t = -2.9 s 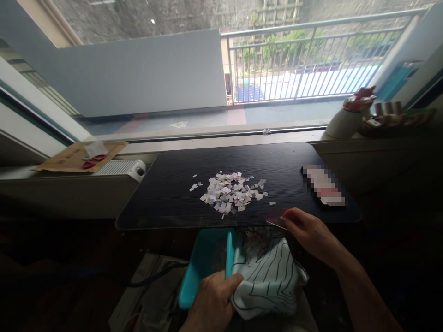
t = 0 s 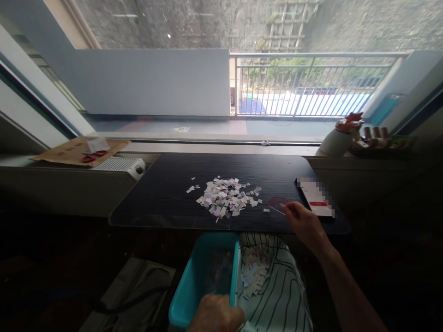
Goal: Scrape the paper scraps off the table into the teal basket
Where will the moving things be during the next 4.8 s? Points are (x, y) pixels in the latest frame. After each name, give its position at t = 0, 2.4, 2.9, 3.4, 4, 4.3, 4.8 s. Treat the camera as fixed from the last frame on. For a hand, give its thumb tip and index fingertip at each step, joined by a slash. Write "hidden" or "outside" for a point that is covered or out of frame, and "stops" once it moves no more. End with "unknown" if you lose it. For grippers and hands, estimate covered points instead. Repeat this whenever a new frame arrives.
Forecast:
translucent pink plastic scraper: (278, 205) (250, 202) (250, 209) (255, 210) (263, 222) (263, 223) (267, 229)
left hand: outside (238, 316)/(234, 322) (241, 312)/(237, 321) unknown
right hand: (283, 209)/(284, 211) (255, 204)/(255, 207) (255, 211)/(255, 215) (263, 212)/(263, 217) (269, 225)/(273, 232) (270, 224)/(273, 232) (272, 228)/(276, 236)

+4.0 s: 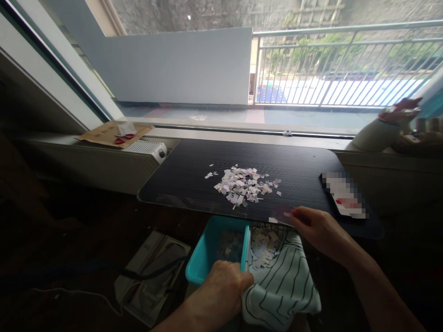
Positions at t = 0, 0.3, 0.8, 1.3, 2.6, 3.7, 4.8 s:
teal plastic basket: (221, 249) (222, 250) (224, 250) (231, 247) (232, 248) (235, 247) (223, 249)
wire basket lined with striped cloth: (280, 268) (281, 269) (284, 272) (290, 274) (291, 272) (296, 277) (282, 274)
translucent pink plastic scraper: (281, 214) (280, 214) (284, 221) (270, 200) (255, 204) (262, 217) (253, 201)
left hand: (246, 291)/(244, 296) (247, 293)/(246, 299) (249, 292)/(247, 298) (251, 297)/(251, 296) (247, 300)/(250, 299) (254, 299)/(256, 297) (243, 295)/(244, 296)
right hand: (288, 217)/(291, 225) (288, 217)/(291, 224) (291, 221)/(293, 229) (280, 206)/(281, 211) (264, 205)/(264, 210) (271, 218)/(269, 223) (263, 206)/(263, 209)

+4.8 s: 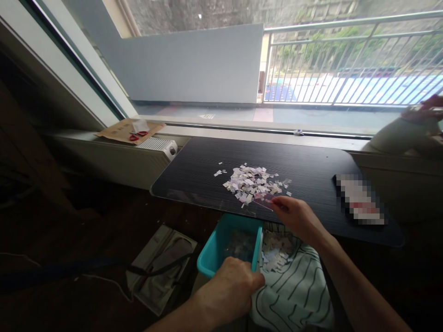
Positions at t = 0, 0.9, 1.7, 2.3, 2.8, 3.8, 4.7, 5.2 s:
wire basket lined with striped cloth: (293, 275) (283, 272) (284, 269) (295, 274) (293, 273) (289, 272) stops
translucent pink plastic scraper: (264, 200) (260, 200) (277, 199) (252, 211) (252, 206) (245, 199) (241, 200) (260, 199)
right hand: (274, 205)/(273, 209) (269, 203)/(270, 211) (284, 205)/(286, 212) (264, 214)/(266, 222) (261, 205)/(263, 214) (254, 202)/(256, 210) (251, 202)/(253, 210) (267, 203)/(270, 212)

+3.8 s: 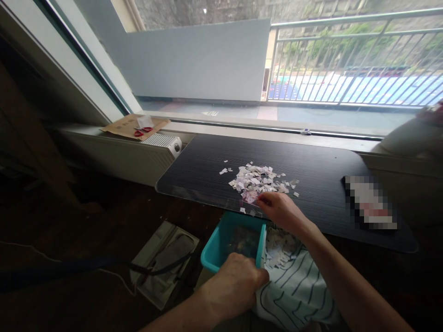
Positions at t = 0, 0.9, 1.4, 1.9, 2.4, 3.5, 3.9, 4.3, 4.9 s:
teal plastic basket: (235, 243) (234, 243) (236, 244) (233, 243) (232, 244) (251, 245) (238, 244) (204, 243) (218, 246)
wire basket lined with striped cloth: (296, 274) (295, 274) (296, 274) (291, 271) (291, 271) (317, 285) (299, 279) (261, 262) (276, 271)
translucent pink plastic scraper: (251, 198) (248, 199) (266, 199) (278, 196) (297, 207) (293, 217) (265, 211) (257, 218) (296, 203)
left hand: (253, 289)/(258, 288) (253, 289)/(259, 288) (253, 292)/(258, 290) (249, 290)/(255, 291) (256, 289)/(255, 292) (271, 297)/(274, 297) (254, 292)/(258, 291) (225, 279)/(227, 284) (237, 290)/(236, 295)
right hand: (261, 202)/(262, 209) (258, 201)/(260, 210) (274, 203)/(277, 212) (282, 200)/(284, 209) (303, 211)/(304, 216) (301, 225)/(299, 225) (276, 215)/(275, 220) (266, 218)/(267, 224) (303, 209)/(302, 211)

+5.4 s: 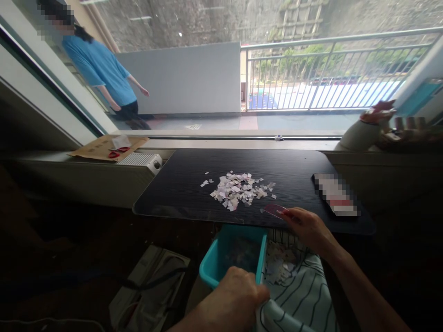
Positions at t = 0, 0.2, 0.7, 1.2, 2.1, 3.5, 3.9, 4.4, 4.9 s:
teal plastic basket: (236, 255) (240, 252) (242, 250) (240, 251) (201, 264) (200, 261) stops
wire basket lined with striped cloth: (296, 279) (301, 279) (301, 275) (299, 276) (258, 271) stops
translucent pink plastic scraper: (275, 211) (265, 220) (266, 212) (258, 221) (238, 202) (258, 212) (260, 220) (249, 207) (263, 213)
left hand: (254, 304)/(254, 307) (259, 300)/(259, 300) (260, 297)/(261, 296) (259, 296)/(260, 296) (223, 306)/(224, 307) (223, 295)/(224, 303) (224, 288)/(228, 295) (223, 290)/(226, 297) (223, 288)/(224, 296)
right hand: (282, 215)/(280, 217) (277, 219)/(275, 225) (276, 215)/(273, 217) (268, 225)/(265, 229) (250, 203)/(251, 210) (263, 210)/(266, 219) (267, 220)/(272, 230) (256, 208)/(257, 215) (270, 213)/(273, 222)

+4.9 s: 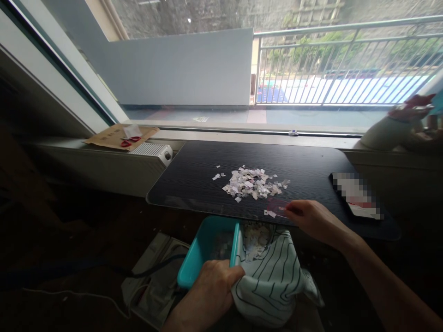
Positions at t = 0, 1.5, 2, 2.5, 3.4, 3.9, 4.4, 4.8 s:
teal plastic basket: (211, 250) (213, 253) (214, 252) (218, 249) (219, 250) (225, 249) (232, 247) (241, 247)
wire basket lined with striped cloth: (268, 268) (275, 268) (273, 267) (278, 270) (279, 268) (284, 270) (292, 272) (303, 275)
translucent pink plastic scraper: (278, 209) (277, 201) (275, 208) (280, 205) (283, 222) (278, 202) (268, 201) (273, 199)
left hand: (236, 281)/(237, 289) (241, 290)/(239, 295) (243, 287)/(241, 294) (247, 286)/(245, 292) (246, 285)/(247, 293) (249, 289)/(249, 293) (255, 291)/(255, 294) (262, 293)/(264, 296)
right hand: (287, 211)/(289, 220) (281, 204)/(284, 210) (283, 209)/(285, 220) (287, 211)/(292, 221) (292, 223)/(298, 235) (285, 205)/(284, 210) (279, 202)/(281, 211) (283, 205)/(281, 212)

